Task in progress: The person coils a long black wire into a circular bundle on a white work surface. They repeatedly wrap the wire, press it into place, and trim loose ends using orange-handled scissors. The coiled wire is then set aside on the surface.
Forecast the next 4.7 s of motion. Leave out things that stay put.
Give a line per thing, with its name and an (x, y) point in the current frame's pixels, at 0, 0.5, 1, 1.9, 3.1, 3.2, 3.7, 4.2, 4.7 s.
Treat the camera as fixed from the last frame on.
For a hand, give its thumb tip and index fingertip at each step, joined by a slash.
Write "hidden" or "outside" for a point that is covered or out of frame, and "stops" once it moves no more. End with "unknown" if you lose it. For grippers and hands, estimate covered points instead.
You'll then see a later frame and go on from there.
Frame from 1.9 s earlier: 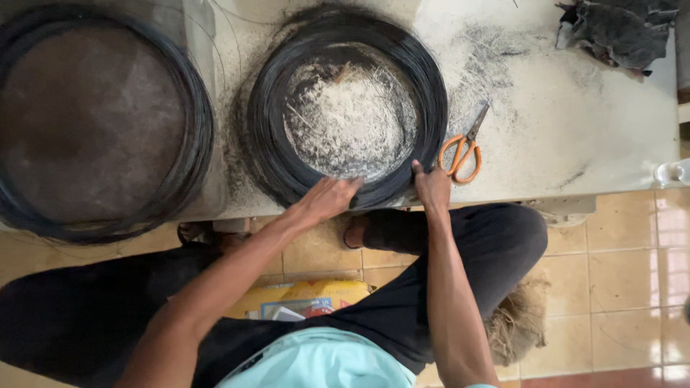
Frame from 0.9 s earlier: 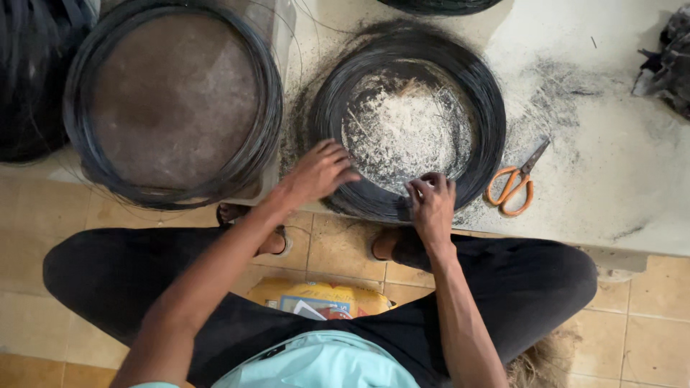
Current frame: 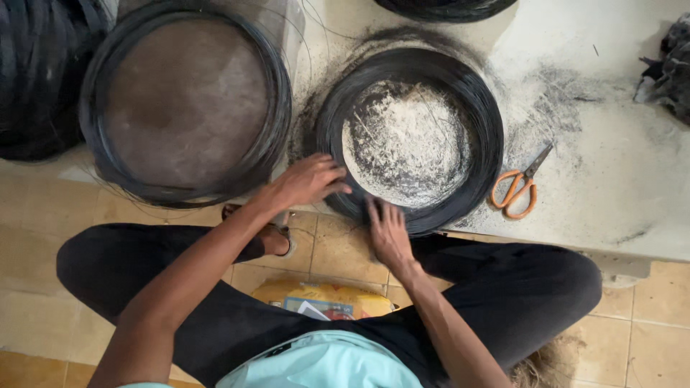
thick coil of black wire: (410, 141) (414, 124) (416, 118) (422, 118) stops
left hand: (348, 192)/(339, 182) (365, 181)/(371, 175) (386, 227)/(388, 224) (371, 236)/(378, 231) (426, 165)/(403, 143) (423, 172)/(405, 147) (364, 164)/(353, 151) (371, 98)/(371, 62) (367, 133)/(360, 104)
right hand: (373, 225)/(369, 200) (401, 214)/(400, 192) (407, 204)/(407, 191) (428, 213)/(420, 214) (435, 193)/(434, 215) (427, 190)/(428, 216) (418, 214)/(422, 235) (390, 167)/(383, 186) (369, 176)/(365, 195)

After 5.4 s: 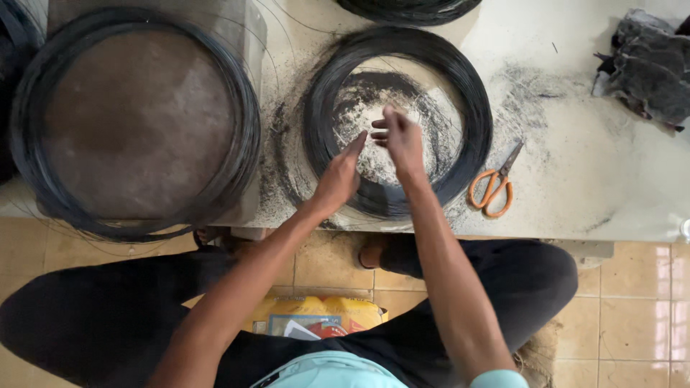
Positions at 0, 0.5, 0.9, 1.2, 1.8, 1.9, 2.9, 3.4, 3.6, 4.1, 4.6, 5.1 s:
left hand: (354, 173)/(368, 132) (337, 151)/(353, 109) (337, 133)/(343, 103) (369, 168)/(366, 157) (367, 216)/(370, 210) (368, 215)/(371, 210) (371, 210)/(370, 205) (366, 217)/(369, 204) (358, 217)/(366, 201) (358, 209)/(368, 196) (375, 222)/(378, 199) (402, 69)/(400, 72)
right hand: (387, 105)/(380, 116) (386, 77)/(376, 82) (379, 200)/(384, 200) (387, 196)/(386, 193) (444, 199)/(452, 210) (447, 193)/(451, 208) (456, 169)/(478, 173) (480, 160)/(486, 160) (487, 151)/(489, 155) (478, 151)/(480, 155) (496, 125)/(491, 121) (495, 128)/(491, 122)

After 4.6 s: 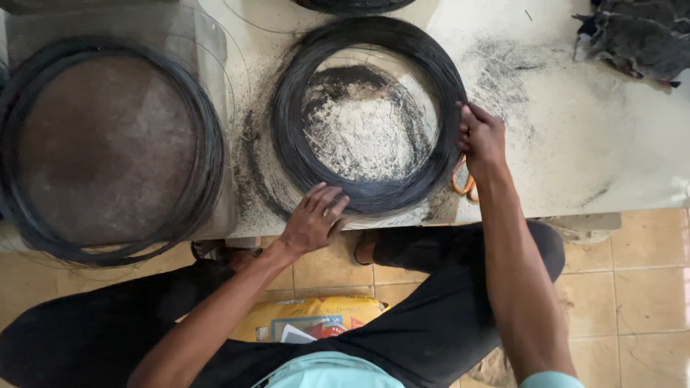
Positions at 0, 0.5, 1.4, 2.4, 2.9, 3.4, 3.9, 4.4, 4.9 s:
left hand: (350, 222)/(350, 198) (360, 62)/(361, 64) (355, 79)/(373, 67) (353, 34)/(358, 29) (310, 77)/(315, 71) (332, 80)/(338, 58) (326, 56)/(321, 32) (378, 47)/(378, 36) (366, 39)/(372, 27)
right hand: (465, 106)/(461, 102) (462, 110)/(459, 104) (465, 101)/(459, 96) (465, 101)/(460, 96) (467, 103)/(461, 97) (466, 105)/(459, 99) (464, 109)/(468, 102) (460, 102)/(452, 101) (489, 103)/(481, 119)

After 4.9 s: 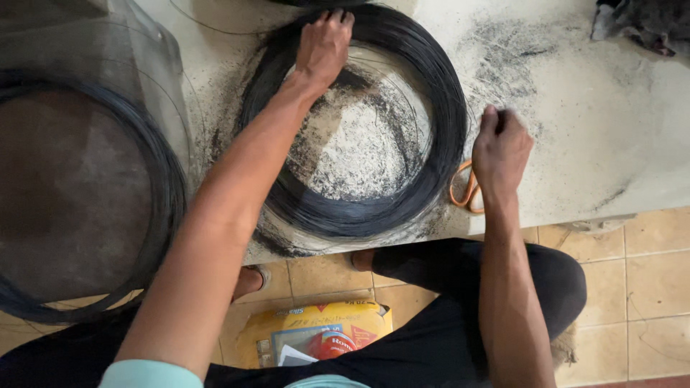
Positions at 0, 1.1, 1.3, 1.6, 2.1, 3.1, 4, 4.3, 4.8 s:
left hand: (343, 30)/(348, 14) (433, 106)/(430, 109) (430, 82)/(428, 90) (463, 172)/(429, 140) (438, 197)/(432, 163) (388, 176)/(392, 169) (430, 200)/(429, 168) stops
right hand: (490, 107)/(481, 125) (481, 107)/(469, 112) (452, 141)/(454, 130) (468, 125)/(464, 134) (511, 110)/(500, 123) (491, 121)/(471, 160) (532, 143)/(525, 151) (512, 170)/(503, 153) (556, 140)/(543, 141)

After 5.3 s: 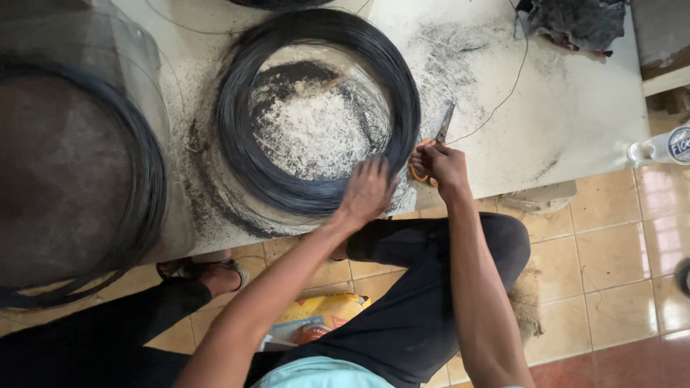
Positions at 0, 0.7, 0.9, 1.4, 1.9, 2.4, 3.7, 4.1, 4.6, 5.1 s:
left hand: (401, 180)/(387, 159) (390, 115)/(385, 124) (389, 114)/(388, 119) (384, 100)/(384, 107) (409, 123)/(389, 128) (399, 175)/(389, 148) (395, 184)/(383, 160) (304, 115)/(305, 95) (338, 9)/outside (415, 193)/(406, 156)
right hand: (426, 146)/(419, 149) (426, 135)/(420, 146) (430, 128)/(425, 140) (431, 121)/(422, 130) (449, 116)/(431, 131) (450, 114)/(434, 123) (634, 43)/(636, 32) (580, 86)/(576, 84) (548, 67)/(535, 63) (470, 127)/(463, 123)

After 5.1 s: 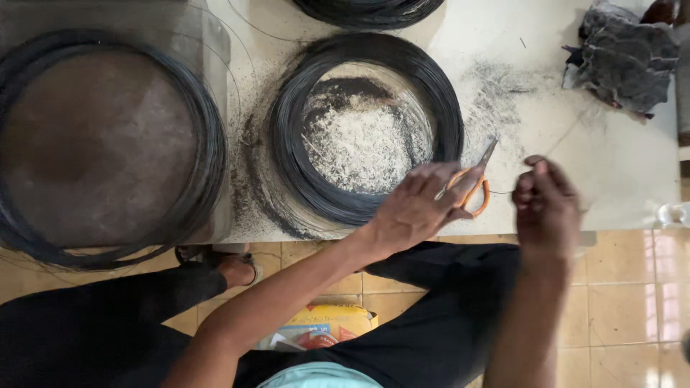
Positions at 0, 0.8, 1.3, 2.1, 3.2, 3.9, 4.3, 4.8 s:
left hand: (470, 219)/(474, 183) (325, 173)/(322, 181) (311, 160)/(341, 136) (302, 139)/(302, 116) (333, 105)/(339, 88) (354, 195)/(358, 198) (350, 190)/(347, 192) (340, 192)/(349, 188)
right hand: (535, 166)/(527, 162) (514, 172)/(513, 168) (492, 187)/(479, 186) (468, 198)/(460, 195) (414, 202)/(422, 198) (406, 171)/(426, 161) (408, 169)/(405, 166) (432, 139)/(437, 137)

